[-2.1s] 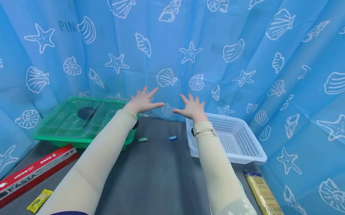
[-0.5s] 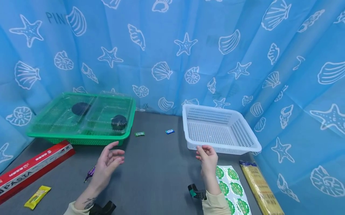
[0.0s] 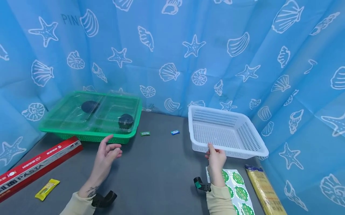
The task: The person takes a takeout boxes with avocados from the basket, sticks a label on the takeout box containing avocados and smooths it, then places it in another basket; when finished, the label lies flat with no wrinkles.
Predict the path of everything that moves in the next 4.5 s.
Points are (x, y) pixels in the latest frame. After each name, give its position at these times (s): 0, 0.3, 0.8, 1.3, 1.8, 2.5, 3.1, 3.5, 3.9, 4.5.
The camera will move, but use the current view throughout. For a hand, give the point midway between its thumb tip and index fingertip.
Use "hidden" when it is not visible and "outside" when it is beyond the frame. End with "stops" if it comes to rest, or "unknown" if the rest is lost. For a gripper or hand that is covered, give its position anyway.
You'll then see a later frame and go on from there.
clear takeout box with avocado: (117, 112) (117, 112) (117, 112) (117, 112) (119, 111) (131, 108) (159, 161) (160, 178) stops
left hand: (118, 141) (110, 130) (105, 119) (112, 114) (115, 113) (116, 113) (133, 152) (139, 165) (134, 162) (134, 177)
right hand: (214, 145) (214, 145) (215, 144) (215, 144) (215, 144) (215, 145) (214, 145) (214, 144) (201, 161) (193, 182)

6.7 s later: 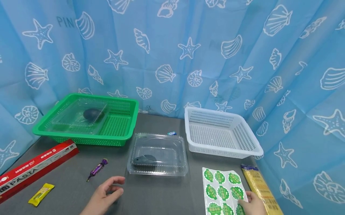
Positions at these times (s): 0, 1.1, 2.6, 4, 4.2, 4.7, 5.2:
sheet of green round labels: (224, 192) (180, 197) (212, 190) (209, 204) stops
round green label: (209, 175) (176, 170) (224, 150) (170, 140) (165, 137) (159, 141) (158, 147)
round green label: (219, 177) (190, 182) (211, 169) (209, 188) stops
left hand: (128, 183) (169, 182) (198, 175) (172, 142) (167, 138) (159, 142) (159, 147)
right hand: (245, 198) (200, 181) (231, 156) (175, 148) (172, 139) (168, 144) (165, 149)

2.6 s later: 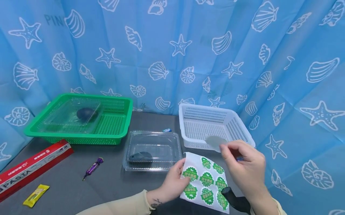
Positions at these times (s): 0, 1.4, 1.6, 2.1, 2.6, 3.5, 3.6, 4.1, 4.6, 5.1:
clear takeout box with avocado: (153, 150) (153, 150) (153, 150) (153, 150) (153, 150) (153, 150) (153, 150) (153, 150) (153, 152) (152, 161)
sheet of green round labels: (206, 182) (204, 196) stops
round green label: (217, 143) (164, 136) (159, 133) (155, 138) (153, 144) (153, 145) (153, 145) (153, 145) (152, 145) (149, 154)
round green label: (206, 162) (204, 181) stops
left hand: (193, 169) (167, 138) (162, 135) (155, 139) (155, 144) (151, 156) (150, 157) (127, 148) (133, 155) (127, 161)
right hand: (223, 148) (170, 144) (166, 135) (163, 140) (161, 146) (162, 153) (163, 153) (188, 149) (180, 156) (180, 169)

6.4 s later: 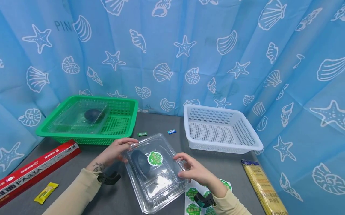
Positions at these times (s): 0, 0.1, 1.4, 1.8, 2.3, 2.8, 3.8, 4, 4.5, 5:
clear takeout box with avocado: (156, 172) (156, 172) (203, 118) (208, 120) (208, 124) stops
round green label: (155, 158) (155, 158) (203, 107) (210, 110) (207, 116) (206, 118) (207, 120) stops
left hand: (138, 144) (138, 142) (109, 135) (109, 135) (109, 135) (110, 135) (110, 136) (109, 136) (110, 137) (64, 107)
right hand: (179, 167) (180, 167) (221, 120) (228, 120) (225, 124) (224, 126) (212, 137) (209, 144) (211, 142) (212, 143)

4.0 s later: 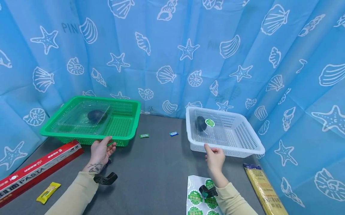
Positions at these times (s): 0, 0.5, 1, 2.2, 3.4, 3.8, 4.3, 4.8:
clear takeout box with avocado: (84, 117) (84, 117) (84, 117) (91, 117) (122, 122) (143, 151) (149, 176) (148, 181)
left hand: (112, 136) (113, 138) (68, 107) (82, 114) (101, 116) (118, 139) (129, 155) (133, 156)
right hand: (212, 146) (214, 145) (214, 145) (215, 145) (215, 144) (213, 144) (188, 153) (181, 167)

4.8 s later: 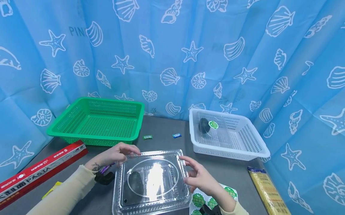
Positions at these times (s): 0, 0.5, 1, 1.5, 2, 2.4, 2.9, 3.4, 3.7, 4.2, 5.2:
clear takeout box with avocado: (151, 182) (162, 166) (163, 163) (161, 160) stops
sheet of green round labels: (210, 201) (210, 201) (210, 201) (210, 201) (214, 201) (216, 197) (214, 180) (181, 187) (179, 190) (182, 191) (215, 205)
round green label: hidden hidden hidden (214, 189) (214, 189) (218, 184) (220, 160) (180, 168) (185, 171) (182, 183) (230, 167)
left hand: (136, 157) (138, 151) (143, 157) (131, 159) (135, 184) (138, 187) (156, 177) (172, 177) (176, 180) (182, 182) (202, 204)
right hand: (185, 169) (192, 160) (191, 158) (216, 174) (232, 199) (239, 194) (239, 172) (204, 168) (184, 178) (193, 180) (242, 174)

